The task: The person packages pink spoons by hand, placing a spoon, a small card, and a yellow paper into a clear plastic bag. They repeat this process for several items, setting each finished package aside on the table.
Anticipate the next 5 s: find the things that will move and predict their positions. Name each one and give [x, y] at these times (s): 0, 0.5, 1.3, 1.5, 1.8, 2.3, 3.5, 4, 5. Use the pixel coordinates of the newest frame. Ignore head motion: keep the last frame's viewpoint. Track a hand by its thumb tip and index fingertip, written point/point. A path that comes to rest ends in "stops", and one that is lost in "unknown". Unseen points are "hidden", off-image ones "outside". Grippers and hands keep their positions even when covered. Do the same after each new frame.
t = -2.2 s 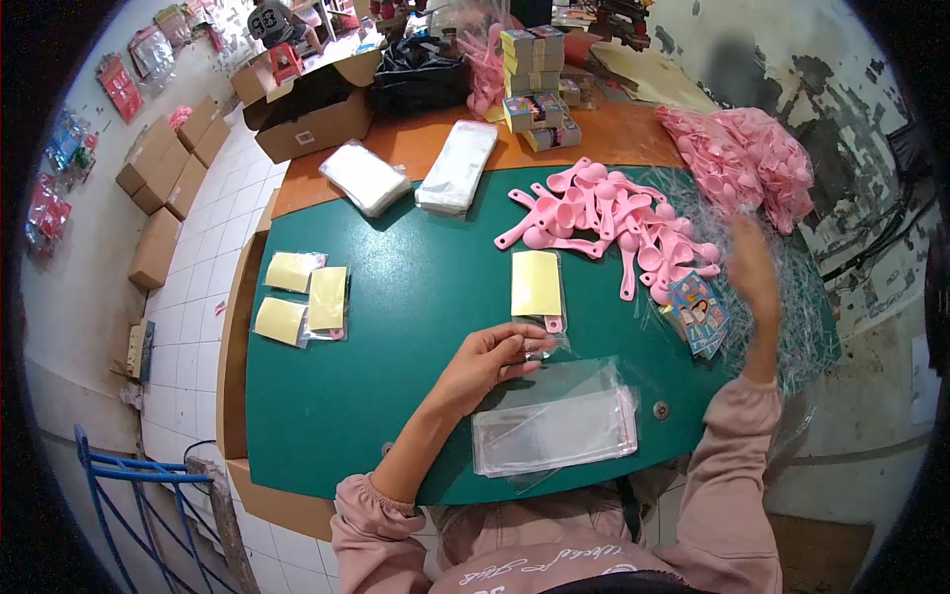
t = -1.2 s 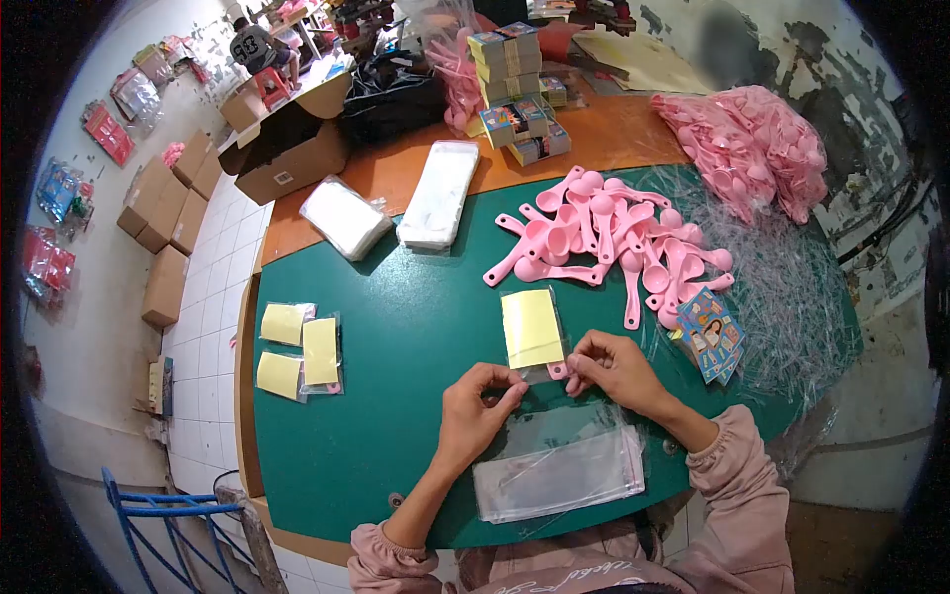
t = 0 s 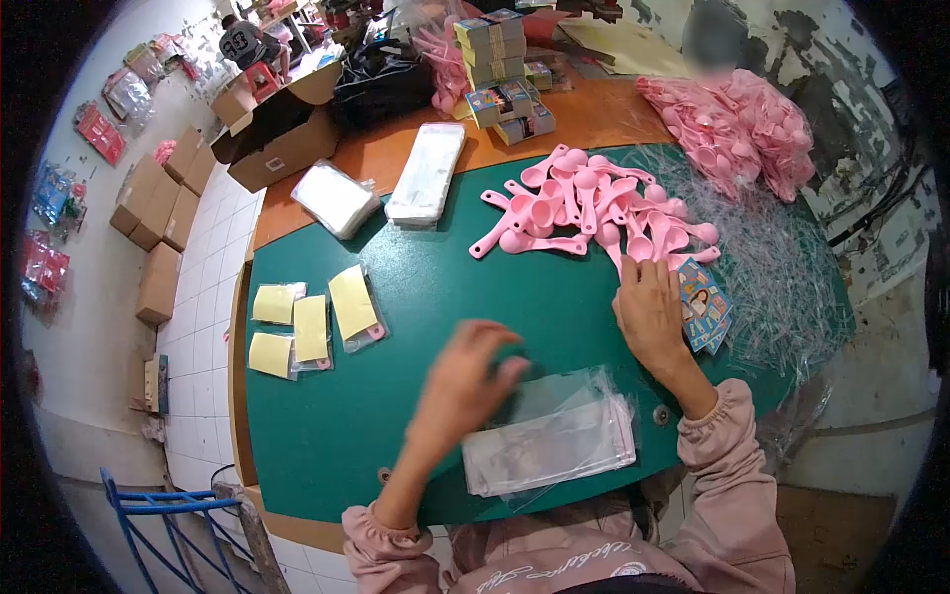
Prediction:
clear plastic bag: [555, 401] [545, 373] [548, 376] [547, 389] [538, 373] [532, 377] [544, 372] [536, 389] [510, 364]
pink plastic spoon: [613, 249] [602, 296] [597, 306] [601, 320] [589, 326] [582, 322] [545, 374] [530, 413] [492, 386]
blue picture card with yellow back: [702, 300] [702, 300] [702, 300] [702, 300] [702, 300] [702, 300] [702, 300] [693, 301] [561, 324]
left hand: [516, 369]/[510, 338] [530, 361]/[510, 354] [533, 356]/[532, 357] [535, 359]/[532, 360] [519, 350]/[518, 347] [526, 357]/[533, 349] [549, 353]/[565, 368] [545, 343]/[572, 348] [519, 326]/[529, 338]
right hand: [619, 289]/[626, 273] [625, 271]/[638, 255] [631, 279]/[649, 267] [631, 282]/[649, 271] [601, 297]/[615, 287] [595, 299]/[611, 288] [603, 324]/[590, 314] [707, 290]/[710, 268] [585, 299]/[573, 282]

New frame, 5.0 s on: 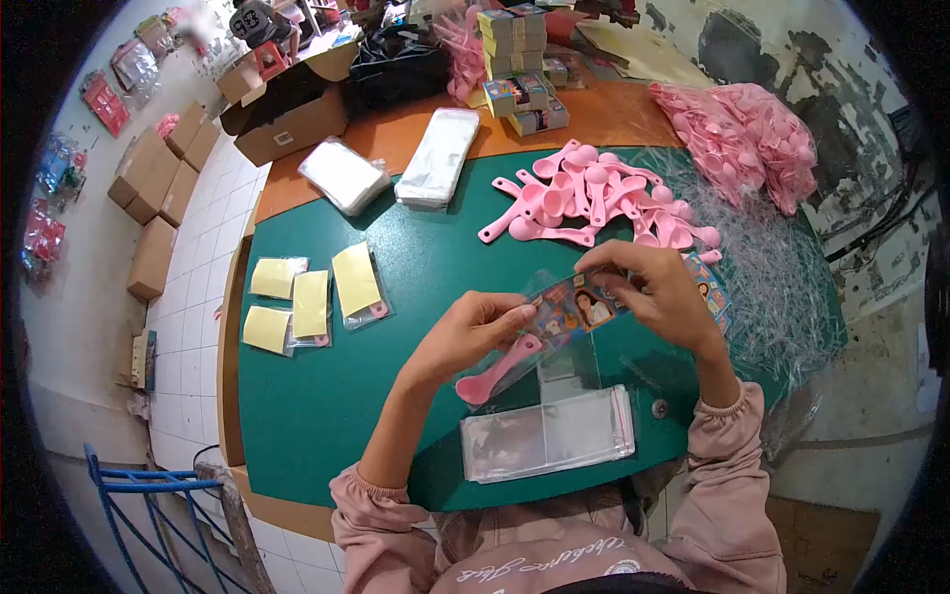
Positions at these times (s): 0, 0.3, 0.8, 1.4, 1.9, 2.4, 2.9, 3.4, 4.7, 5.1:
clear plastic bag: [515, 349] [516, 358] [513, 353] [516, 353] [539, 365] [560, 333] [529, 288] stops
pink plastic spoon: [499, 368] [499, 374] [494, 367] [492, 369] [524, 380] [550, 347] [542, 305] [544, 308] [549, 313] [548, 317]
blue picture card with yellow back: [573, 309] [586, 284] [578, 312] [577, 325] [559, 338] [546, 322] [529, 273] [527, 276] stops
left hand: [531, 309]/[538, 322] [540, 316]/[545, 328] [532, 313]/[536, 325] [537, 320]/[538, 326] [539, 339]/[523, 268] [522, 343]/[514, 267] [511, 343]/[491, 307] [511, 349]/[499, 307] [524, 354]/[518, 336] [516, 348]/[509, 345]
right hand: [599, 284]/[588, 267] [617, 262]/[615, 250] [606, 290]/[607, 274] [595, 306]/[597, 290] [565, 334]/[563, 324] [581, 321]/[582, 314] [558, 369]/[548, 340] [529, 379]/[533, 361] [563, 336]/[566, 324] [560, 320]/[567, 317]

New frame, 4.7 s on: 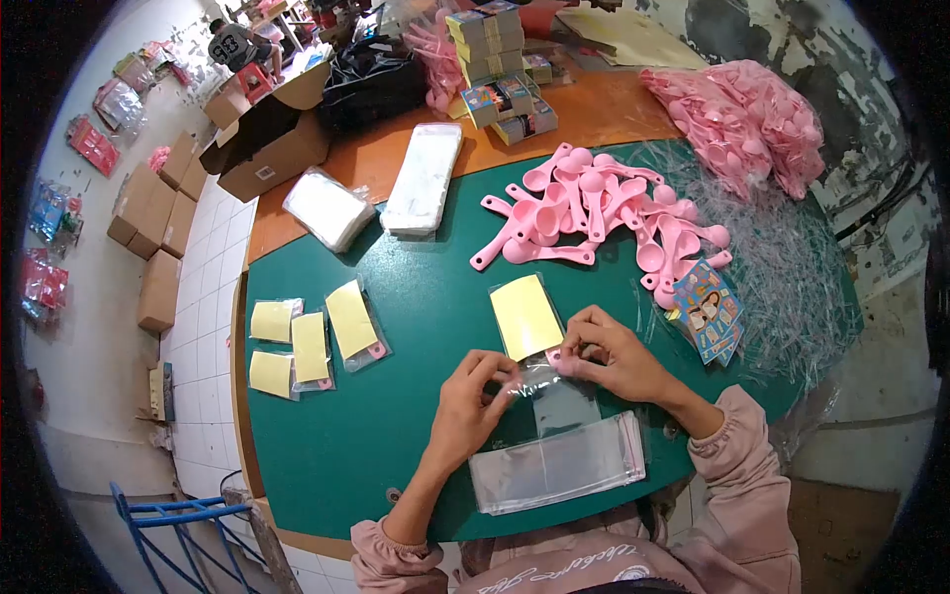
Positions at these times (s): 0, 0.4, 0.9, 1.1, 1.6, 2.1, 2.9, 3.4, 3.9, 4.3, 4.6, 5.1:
clear plastic bag: [528, 325] [526, 324] [522, 323] [502, 328] [317, 330] stops
pink plastic spoon: [548, 347] [548, 351] [546, 352] [525, 359] [337, 346] stops
blue picture card with yellow back: [525, 316] [523, 319] [521, 318] [501, 321] [314, 325] stops
clear plastic bag: [566, 407] [566, 407] [566, 407] [566, 407] [566, 407] [534, 386] [540, 405] [517, 414] [510, 428] [504, 412] stops
pink plastic spoon: hidden hidden hidden hidden [676, 238] [682, 212] [553, 362] [541, 333] [553, 342] [564, 310] [556, 324] [555, 330]
clear plastic bag: hidden hidden hidden hidden hidden hidden hidden hidden [551, 405] [544, 342] stops
left hand: [524, 390]/[517, 372] [517, 383]/[510, 379] [517, 380]/[507, 364] [494, 381]/[480, 331] [539, 373]/[522, 342] [538, 369]/[530, 361] [530, 382]/[531, 372] [518, 383]/[521, 385] [523, 414]/[531, 414] [519, 373]/[521, 369] [515, 371]/[514, 367] [522, 370]/[526, 361]
right hand: [563, 370]/[567, 357] [560, 353]/[567, 348] [558, 353]/[559, 333] [571, 351]/[567, 324] [654, 242]/[666, 229] [680, 214]/[671, 203] [679, 233]/[677, 205] [534, 341]/[538, 318] [553, 312]/[550, 290] [597, 282]/[596, 262] [587, 295]/[587, 275] [580, 306]/[579, 287]

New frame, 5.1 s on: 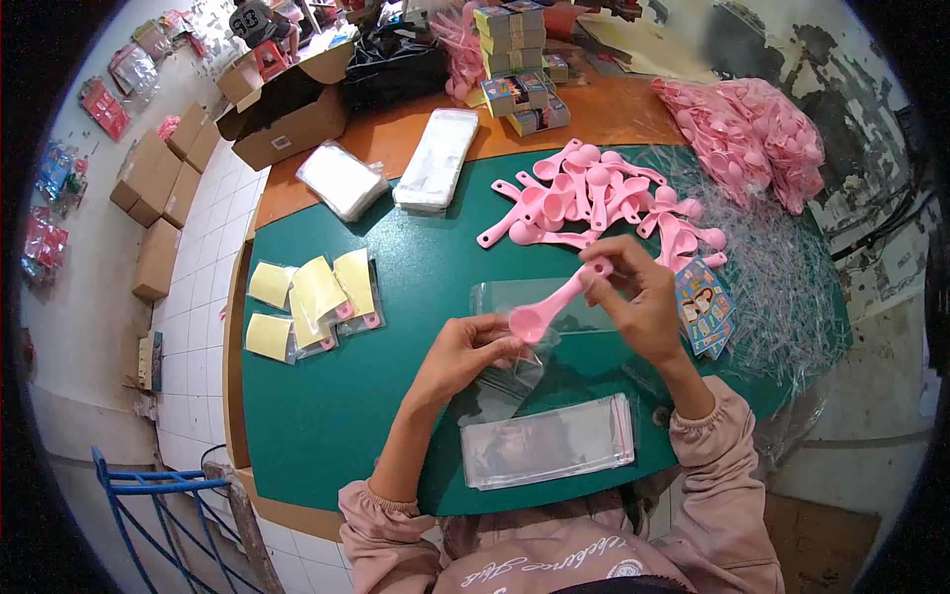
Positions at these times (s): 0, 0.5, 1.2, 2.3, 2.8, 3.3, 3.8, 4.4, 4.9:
clear plastic bag: [502, 379] [506, 377] [507, 375] [502, 348] [503, 352] [504, 351] [507, 354] [512, 354] [542, 343]
pink plastic spoon: [558, 300] [566, 290] [564, 296] [484, 357] [486, 355] [489, 359] [491, 361] [495, 366] [534, 350]
blue picture card with yellow back: [704, 300] [704, 300] [704, 300] [704, 300] [702, 291] [762, 259] [581, 289] [572, 314] [536, 329]
left hand: [523, 341]/[526, 335] [519, 340]/[524, 330] [518, 338]/[521, 340] [516, 297]/[534, 321] [508, 285]/[529, 305] [521, 299]/[536, 312] [527, 305]/[538, 317] [534, 317]/[540, 320] [514, 352]/[522, 299]
right hand: [583, 279]/[583, 261] [597, 268]/[597, 247] [591, 277]/[592, 255] [549, 353]/[527, 333] [724, 308]/[731, 292] [780, 255]/[778, 239] [605, 271]/[600, 256] [590, 295]/[587, 279] [563, 328]/[572, 316]

